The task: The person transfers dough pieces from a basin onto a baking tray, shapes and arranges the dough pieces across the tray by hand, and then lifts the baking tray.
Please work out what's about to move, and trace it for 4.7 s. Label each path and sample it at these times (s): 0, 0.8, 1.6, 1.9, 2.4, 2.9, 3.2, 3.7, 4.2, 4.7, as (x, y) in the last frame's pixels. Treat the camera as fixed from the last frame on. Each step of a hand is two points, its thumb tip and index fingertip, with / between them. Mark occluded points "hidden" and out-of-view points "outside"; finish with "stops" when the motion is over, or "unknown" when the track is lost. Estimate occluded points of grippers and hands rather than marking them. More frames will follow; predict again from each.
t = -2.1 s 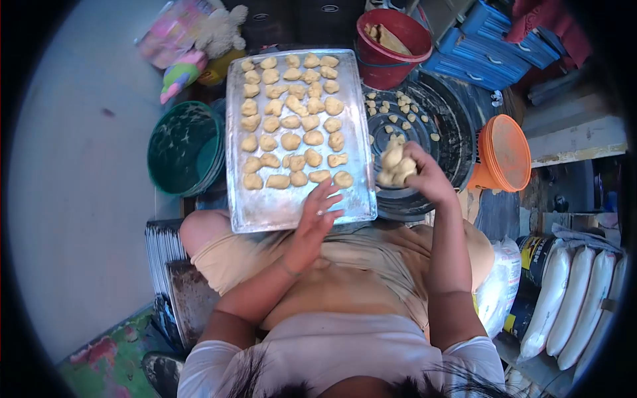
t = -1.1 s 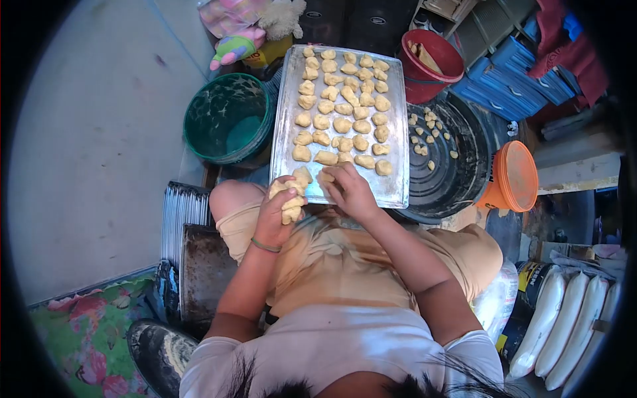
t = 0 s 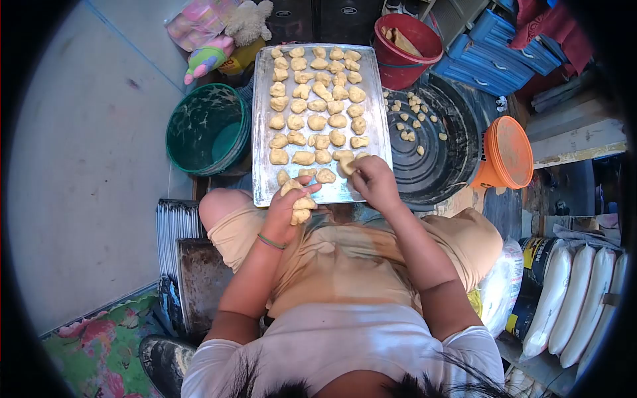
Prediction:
large handful of dough pieces: (299, 202) (329, 209) (325, 184) (323, 187) (318, 197) (316, 205) (315, 204) (295, 184) (248, 202) hidden
left hand: (303, 191)/(309, 181) (333, 203)/(345, 179) (319, 194)/(324, 172) (321, 195)/(327, 169) (321, 202)/(324, 178) (332, 196)/(333, 187) (315, 171)/(330, 180) (290, 147)/(310, 150) (240, 182)/(249, 178) (270, 55)/(263, 50)
right hand: (355, 175)/(352, 165) (346, 208)/(341, 193) (348, 188)/(351, 169) (367, 177)/(367, 154) (358, 134)/(364, 116) (351, 73)/(356, 64) (347, 75)/(348, 61) (319, 150)/(316, 139) (302, 177)/(302, 165) (325, 47)/(329, 42)

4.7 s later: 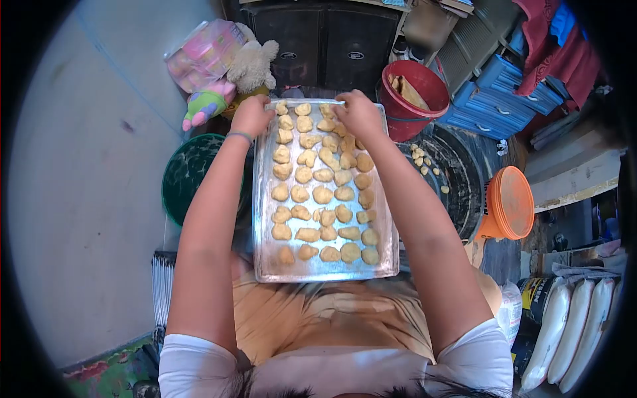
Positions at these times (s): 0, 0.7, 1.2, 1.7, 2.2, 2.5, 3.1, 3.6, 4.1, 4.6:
left hand: (275, 112)/(267, 104) (297, 107)/(304, 101) (321, 114)/(326, 105) (315, 118)/(320, 107) (286, 121)/(287, 113) (282, 123)/(278, 116) (283, 137)/(284, 125) (312, 147)/(312, 137) (322, 152)/(322, 146) (300, 157)/(302, 143)
right hand: (335, 108)/(339, 100) (340, 113)/(341, 99) (357, 113)/(359, 103) (354, 128)/(351, 120) (341, 139)/(340, 128) (336, 143)/(330, 133) (313, 132)/(310, 126) (359, 141)/(360, 129) (367, 168)/(364, 154) (352, 154)/(346, 146)

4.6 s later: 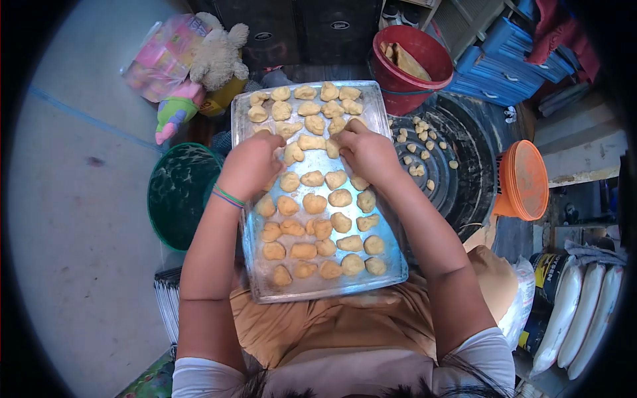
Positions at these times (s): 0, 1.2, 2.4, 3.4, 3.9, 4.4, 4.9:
left hand: (280, 165)/(281, 146) (264, 175)/(263, 161) (266, 209)/(265, 189) (296, 200)/(296, 188) (285, 215)/(283, 195) (266, 222)/(264, 207) (286, 215)/(283, 206)
right hand: (344, 150)/(336, 141) (317, 172)/(316, 151) (350, 207)/(344, 191) (365, 196)/(370, 182) (360, 205)/(361, 185) (356, 228)/(356, 204) (326, 233)/(318, 221)

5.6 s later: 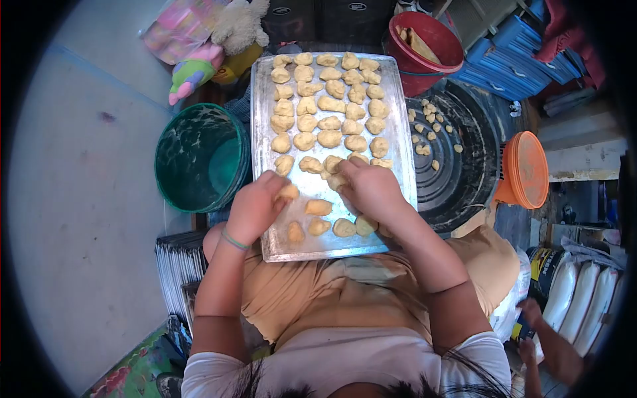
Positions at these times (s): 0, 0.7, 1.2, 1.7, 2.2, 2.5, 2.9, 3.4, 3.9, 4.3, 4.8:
large handful of dough pieces: hidden hidden hidden hidden hidden hidden hidden (303, 279) (284, 284) (301, 276) (303, 262)
left hand: (287, 205)/(287, 187) (300, 194)/(305, 184) (311, 204)/(312, 189) (288, 217)/(284, 198) (302, 219)/(306, 207) (338, 234)/(342, 218) (356, 249)/(356, 237) (307, 268)/(309, 253) (278, 274)/(273, 260) (298, 280)/(290, 257) (314, 263)/(304, 252)
right hand: (342, 190)/(340, 178) (361, 197)/(357, 180) (389, 189)/(389, 173) (320, 219)/(319, 205) (361, 218)/(360, 203) (362, 219)/(367, 194) (386, 221)/(386, 197) (370, 257)/(366, 243) (296, 256)/(281, 247) (324, 242)/(320, 229) (339, 241)/(345, 230)

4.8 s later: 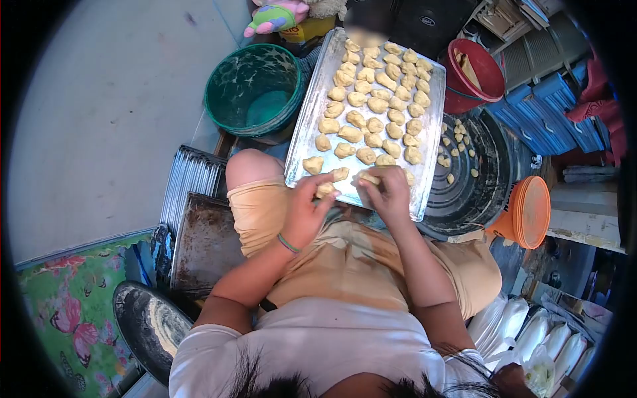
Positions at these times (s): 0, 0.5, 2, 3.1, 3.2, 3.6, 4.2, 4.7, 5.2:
large handful of dough pieces: (325, 189) (322, 172) hidden hidden hidden hidden hidden hidden hidden
small handful of dough pieces: hidden hidden hidden (438, 200) (425, 200) (361, 201) (349, 193) (354, 179) hidden
left hand: (335, 193)/(330, 180) (327, 177)/(326, 166) (376, 208)/(388, 194) (410, 206)/(414, 192) (412, 199)/(418, 191) (356, 179)/(370, 188) (345, 173)/(356, 182) (348, 162)/(360, 166) (365, 166)/(396, 169)
right hand: (362, 183)/(370, 175) (342, 178)/(351, 164) (389, 178)/(389, 176) (440, 191)/(441, 190) (424, 202)/(427, 198) (411, 192)/(413, 173) (416, 119)/(421, 108) (425, 72)/(433, 64) (425, 156)/(429, 150)

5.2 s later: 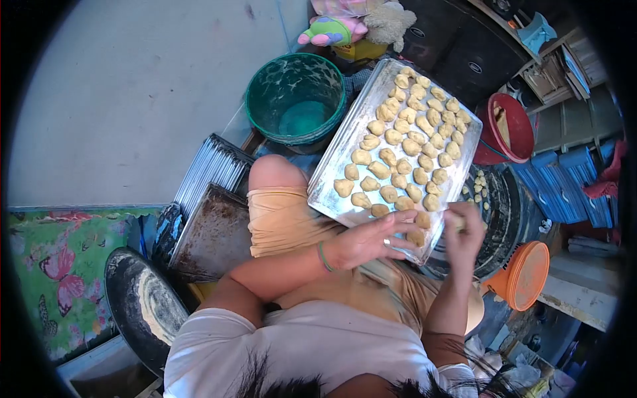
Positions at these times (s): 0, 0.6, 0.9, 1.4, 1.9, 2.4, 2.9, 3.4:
left hand: (390, 212)/(415, 218) (373, 190)/(370, 157) (384, 169)/(378, 134) (329, 129)/(324, 121) (334, 138)/(346, 140) (329, 139)/(336, 142) (347, 116)/(350, 125) (358, 112)/(355, 123)
right hand: (444, 213)/(450, 208) (393, 193)/(411, 165) (399, 164)/(421, 140) (466, 186)/(477, 178) (450, 194)/(433, 187) (451, 192)/(434, 184) (471, 175)/(447, 165) (467, 164)/(447, 158)

